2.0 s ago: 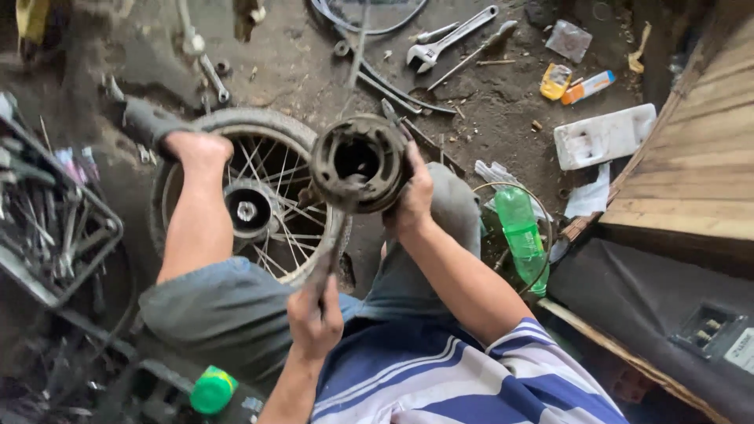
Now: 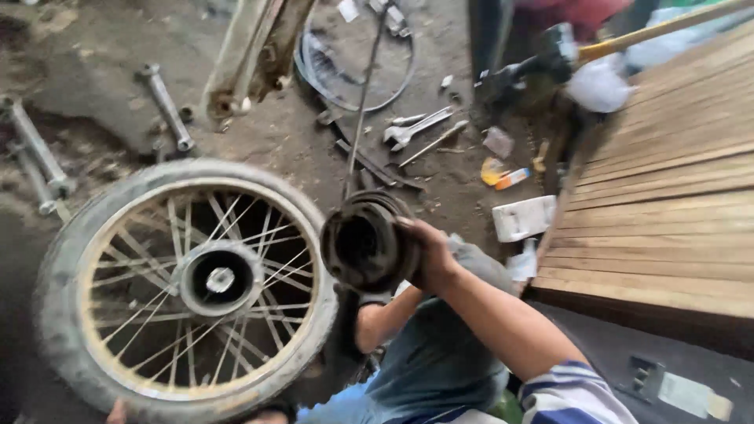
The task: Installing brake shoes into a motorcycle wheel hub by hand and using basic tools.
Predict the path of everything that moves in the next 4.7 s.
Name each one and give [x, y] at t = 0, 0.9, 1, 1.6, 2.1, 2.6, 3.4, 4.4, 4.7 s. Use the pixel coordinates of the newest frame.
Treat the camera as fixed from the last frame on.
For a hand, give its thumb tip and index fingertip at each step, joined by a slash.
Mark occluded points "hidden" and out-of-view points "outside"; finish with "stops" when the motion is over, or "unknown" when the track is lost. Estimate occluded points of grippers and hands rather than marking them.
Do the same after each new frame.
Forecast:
spoked motorcycle wheel: [194, 292] [257, 356] [265, 365] [367, 288] [373, 215] [346, 192] [338, 197] [344, 182] [351, 179]
round brake plate with brake shoes: [369, 243] [397, 224] [394, 222] [390, 216] [370, 224] [369, 213] [362, 209] [349, 202] [349, 200]
left hand: [169, 402]/[150, 388] outside outside [420, 393]/[358, 363] [454, 222]/[391, 154] [411, 179]/[364, 119] [402, 179]/[371, 125] [409, 157]/[374, 100] [422, 154]/[393, 96]
right hand: [402, 219]/[384, 219] [404, 212]/[404, 199] [401, 211]/[399, 196] [399, 204]/[401, 209] [390, 226]/[374, 197] [392, 212]/[372, 186] [378, 208]/[363, 187] [365, 202]/[354, 176] [364, 191]/[354, 174]

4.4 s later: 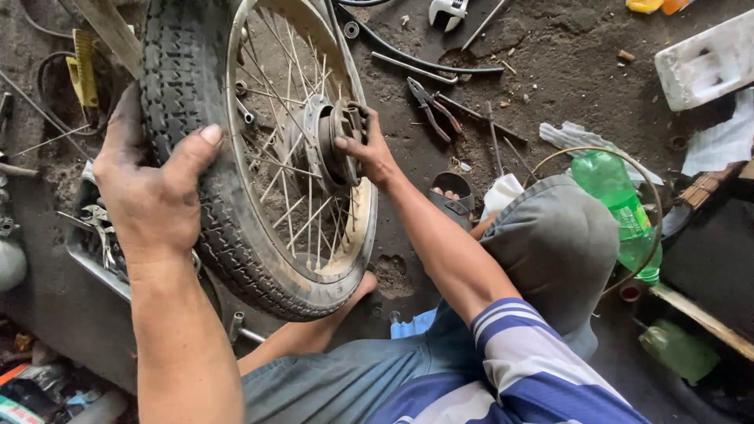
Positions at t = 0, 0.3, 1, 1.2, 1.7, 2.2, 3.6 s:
spoked motorcycle wheel: [273, 141] [275, 138] [258, 140] [262, 140] [266, 138] [362, 139] [285, 106]
round brake plate with brake shoes: [341, 143] [337, 141] [325, 139] [326, 141] [331, 144] hidden hidden
left hand: [212, 129]/[153, 79] [227, 117]/[169, 61] [169, 118]/[136, 73] [171, 110]/[116, 71] [162, 127]/[139, 87] [321, 208]/[287, 168] [184, 400]/[178, 389]
right hand: [340, 142]/[353, 105] [330, 132]/[352, 104] [358, 188]/[335, 99] [351, 191]/[331, 95] [349, 184]/[329, 108] [317, 147]/[313, 108] [347, 75]/[349, 56]

